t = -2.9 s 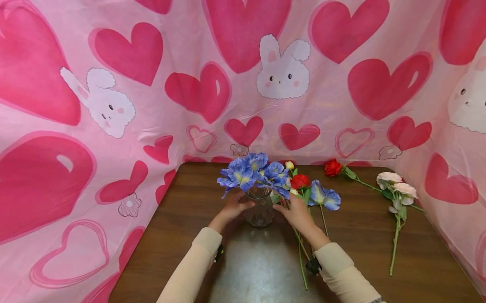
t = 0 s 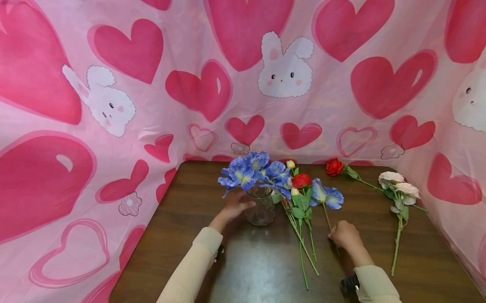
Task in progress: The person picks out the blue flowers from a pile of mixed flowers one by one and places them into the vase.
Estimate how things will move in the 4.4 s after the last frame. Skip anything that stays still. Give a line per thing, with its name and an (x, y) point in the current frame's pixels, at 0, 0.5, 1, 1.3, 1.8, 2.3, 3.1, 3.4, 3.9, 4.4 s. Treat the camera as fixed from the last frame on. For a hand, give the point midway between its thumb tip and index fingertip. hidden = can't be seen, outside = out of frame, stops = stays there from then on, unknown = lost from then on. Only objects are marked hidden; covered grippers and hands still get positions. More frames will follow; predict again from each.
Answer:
blue iris flower: (326, 196) (329, 189) (330, 177) (330, 167) (329, 156) (324, 146) (296, 140) (279, 145) (260, 157) (257, 160)
left hand: (255, 198) (255, 198) (255, 198) (255, 199) (241, 197) (221, 187) (238, 171) (251, 171) (260, 179) (261, 178)
right hand: (335, 240) (337, 235) (336, 224) (334, 216) (331, 207) (324, 199) (294, 198) (281, 202) (268, 208) (265, 210)

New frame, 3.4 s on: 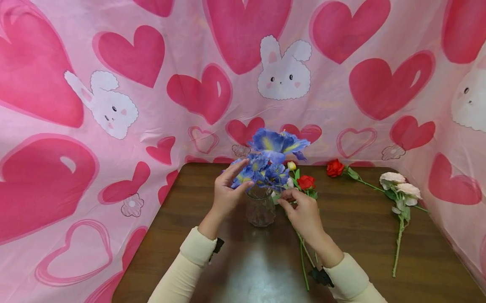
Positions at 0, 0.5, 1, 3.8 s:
blue iris flower: (277, 146) (259, 157) (256, 161) (253, 193)
left hand: (249, 172) (259, 179) (259, 178) (246, 201)
right hand: (280, 202) (267, 208) (265, 210) (264, 202)

